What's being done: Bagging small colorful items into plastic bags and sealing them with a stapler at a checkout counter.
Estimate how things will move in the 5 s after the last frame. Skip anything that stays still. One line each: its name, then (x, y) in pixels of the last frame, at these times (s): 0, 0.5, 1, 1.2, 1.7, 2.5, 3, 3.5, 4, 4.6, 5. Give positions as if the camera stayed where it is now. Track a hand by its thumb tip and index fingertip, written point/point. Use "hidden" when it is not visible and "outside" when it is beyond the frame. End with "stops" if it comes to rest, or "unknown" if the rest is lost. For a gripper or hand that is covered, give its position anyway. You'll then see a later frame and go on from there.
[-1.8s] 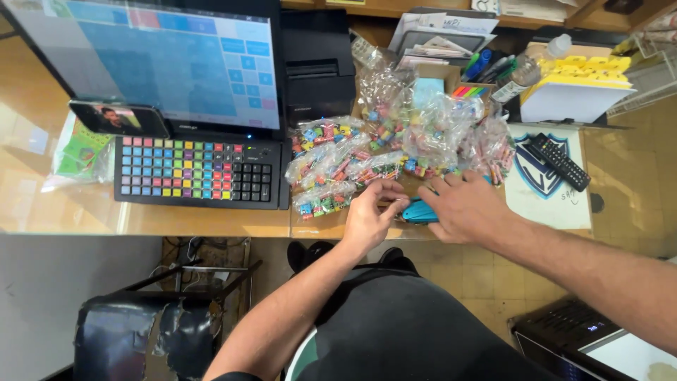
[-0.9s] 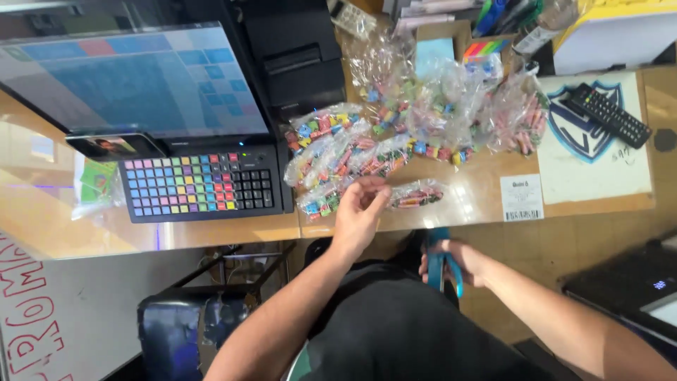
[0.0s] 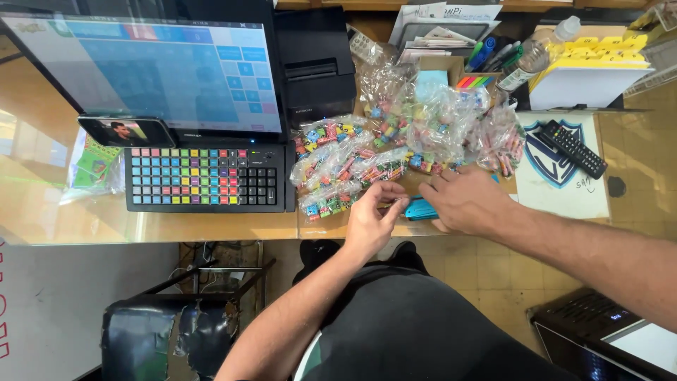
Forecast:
blue stapler: (432, 207) (460, 219) (480, 227) (497, 201) (527, 196) (548, 188) stops
clear bag of pink candies: (422, 208) (430, 209) (422, 200) (420, 198) (403, 184) hidden hidden (380, 182) stops
clear bag of multicolored candies: (436, 124) (436, 124) (436, 124) (436, 124) (436, 124) (436, 124) (442, 134) (443, 152) (441, 211) (429, 214) (432, 209)
left hand: (405, 201)/(400, 191) (425, 205)/(426, 197) (397, 186)/(402, 182) (395, 189)/(400, 177) (392, 184)/(383, 181) (428, 212)/(439, 177) (421, 173)/(410, 142) (441, 165)/(433, 114) (449, 210)/(435, 185) (415, 198)/(425, 190) (418, 197)/(417, 181)
right hand: (437, 217)/(434, 194) (458, 239)/(459, 202) (461, 265)/(472, 211) (482, 221)/(489, 185) (510, 214)/(523, 177) (520, 153)/(540, 117) (467, 134)/(467, 125) (503, 206)/(507, 199) (463, 189)/(454, 179) (458, 198)/(448, 188) (459, 197)/(456, 178)

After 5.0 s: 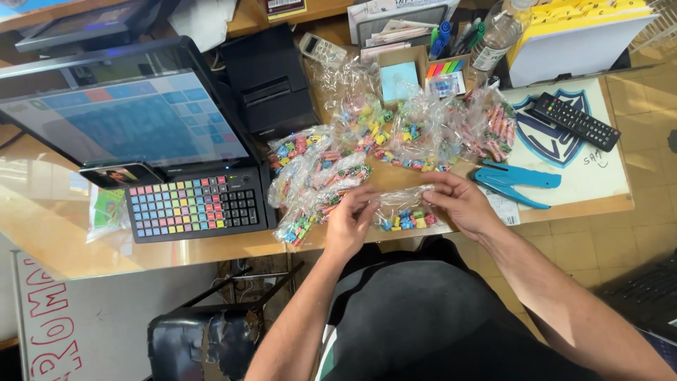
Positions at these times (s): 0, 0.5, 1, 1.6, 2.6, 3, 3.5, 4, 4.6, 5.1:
blue stapler: (514, 181) (514, 181) (514, 181) (514, 181) (514, 181) (514, 181) (496, 235) (414, 260) (437, 205) (433, 219)
clear bag of multicolored candies: (405, 212) (404, 209) (407, 208) (408, 210) (402, 215) (409, 211) (398, 203) (400, 199) (410, 216) (407, 216)
left hand: (380, 204)/(377, 188) (385, 203)/(388, 195) (383, 207)/(392, 196) (388, 215)/(383, 197) (384, 214)/(382, 193) (405, 206)/(402, 203) (390, 197)/(389, 197) (397, 193)/(394, 192) (406, 210)/(401, 213) (411, 213)/(407, 215)
right hand: (425, 199)/(422, 178) (427, 199)/(420, 186) (426, 196)/(424, 180) (431, 195)/(428, 182) (419, 204)/(420, 189) (437, 197)/(443, 183) (502, 257)/(495, 244) (399, 272)/(397, 262) (458, 216)/(441, 189) (449, 225)/(451, 208)

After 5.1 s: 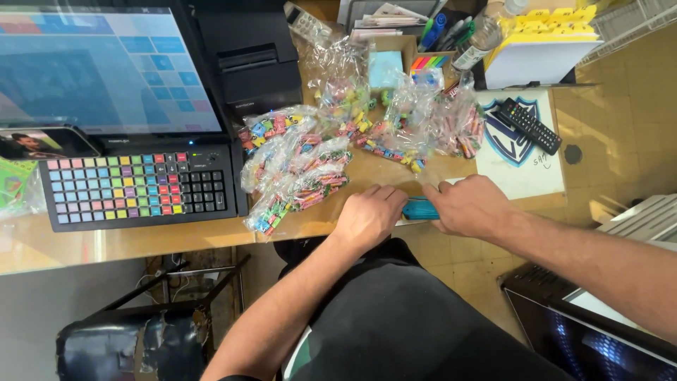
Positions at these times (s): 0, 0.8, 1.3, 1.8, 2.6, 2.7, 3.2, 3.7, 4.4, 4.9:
blue stapler: (427, 207) (408, 277) (415, 203) (402, 206) (488, 178) (490, 173) (506, 176) stops
clear bag of multicolored candies: (399, 204) (394, 205) (384, 208) (384, 201) (384, 190) (384, 190) (384, 190) (384, 190) (376, 181) (383, 172)
clear bag of multicolored candies: (396, 147) (396, 147) (396, 147) (396, 147) (396, 147) (397, 145) (389, 147) (393, 154) (426, 192) (401, 199)
left hand: (401, 202)/(396, 203) (375, 213)/(361, 205) (376, 209)/(370, 207) (378, 209)/(376, 204) (398, 152)/(377, 110) (397, 141)/(385, 142) (414, 142)/(415, 130) (395, 148)/(375, 128) (442, 193)/(429, 179) (402, 196)/(405, 174)
right hand: (437, 214)/(438, 198) (416, 277)/(398, 287) (425, 216)/(420, 183) (413, 213)/(409, 192) (473, 196)/(495, 163) (472, 186)/(499, 152) (409, 169)/(431, 128) (430, 159)/(430, 144) (451, 175)/(445, 172) (437, 185)/(435, 175)

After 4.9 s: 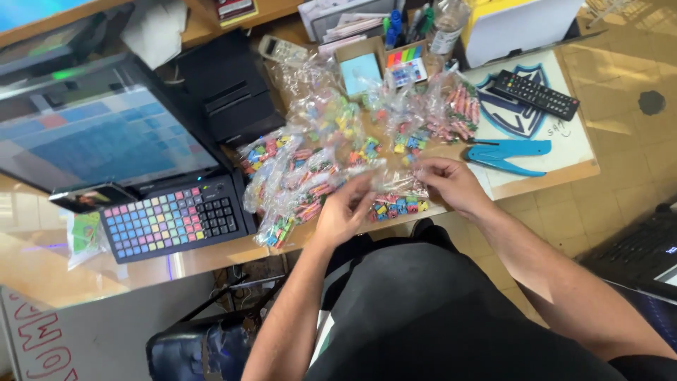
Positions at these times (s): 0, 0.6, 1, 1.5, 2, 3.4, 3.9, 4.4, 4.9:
clear bag of multicolored candies: (400, 196) (384, 203) (386, 205) (387, 206) (384, 203) (384, 204) (384, 201) (386, 205) (382, 201)
left hand: (378, 197)/(379, 175) (346, 202)/(360, 187) (342, 200)/(353, 187) (356, 199)/(353, 189) (341, 200)/(349, 198) (346, 202)/(351, 195) (354, 210)/(354, 202) (365, 199)/(364, 192) (358, 199)/(359, 190)
right hand: (419, 179)/(416, 169) (402, 189)/(392, 170) (401, 181)/(392, 174) (406, 177)/(392, 173) (396, 181)/(390, 174) (396, 187)/(386, 167) (396, 191)/(387, 179) (394, 184)/(387, 179) (387, 206)/(382, 166)

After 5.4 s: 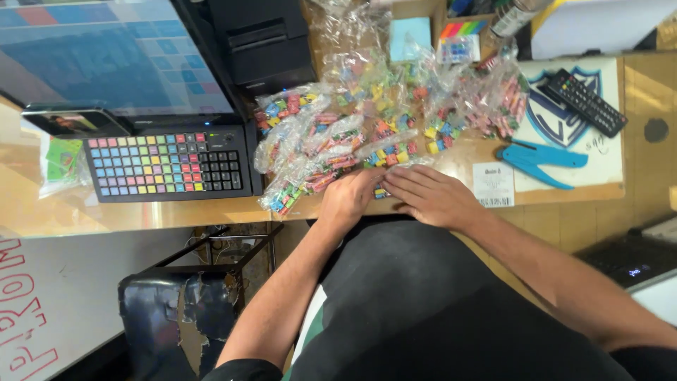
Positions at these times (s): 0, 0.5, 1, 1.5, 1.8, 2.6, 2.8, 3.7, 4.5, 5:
blue stapler: (542, 161) (542, 161) (542, 161) (542, 161) (542, 161) (497, 241) (424, 281) (436, 189) (478, 185) (407, 231)
clear bag of multicolored candies: (384, 190) (386, 188) (397, 188) (400, 191) (403, 191) (402, 183) (401, 183) (405, 199) (399, 190) (394, 187)
left hand: (382, 180)/(383, 174) (375, 180)/(380, 173) (380, 182)/(387, 173) (374, 187)/(387, 179) (399, 189)/(396, 175) (393, 174)/(390, 174) (398, 176)/(391, 173) (404, 190)/(399, 190) (397, 187)/(389, 173) (372, 192)/(368, 186)
right hand: (392, 208)/(382, 185) (403, 199)/(387, 179) (419, 177)/(417, 166) (432, 185)/(422, 173) (429, 180)/(418, 177) (489, 235)/(480, 225) (414, 275)/(420, 284) (445, 202)/(431, 174) (468, 205)/(480, 178) (391, 235)/(397, 237)

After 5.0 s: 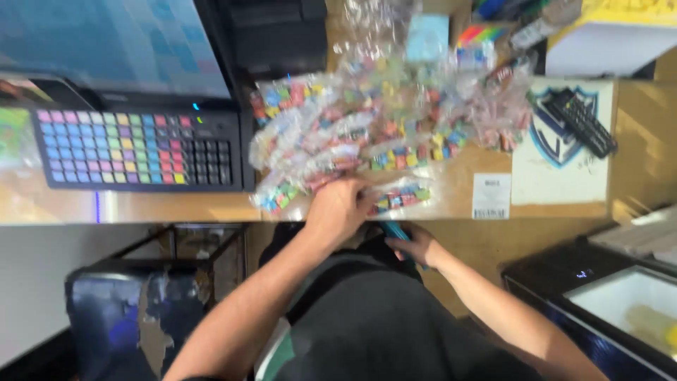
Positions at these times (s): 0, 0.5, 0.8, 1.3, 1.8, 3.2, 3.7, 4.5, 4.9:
blue stapler: (402, 239) (424, 198) (412, 209) (466, 199) (508, 189) (527, 196) stops
clear bag of multicolored candies: (400, 196) (395, 201) (386, 215) (393, 204) (397, 202) (384, 205) (385, 208) (379, 206) (377, 204)
left hand: (377, 200)/(372, 192) (387, 193)/(383, 193) (386, 203)/(381, 203) (372, 196)/(369, 198) (387, 197)/(386, 195) (380, 198)/(383, 194) (381, 202)/(385, 200) (374, 199)/(380, 197) (370, 196)/(382, 195)
right hand: (385, 242)/(390, 244) (436, 209)/(425, 174) (421, 224)/(416, 190) (465, 213)/(470, 178) (492, 195)/(517, 173) (391, 198)/(388, 192) (391, 200)/(388, 198) stops

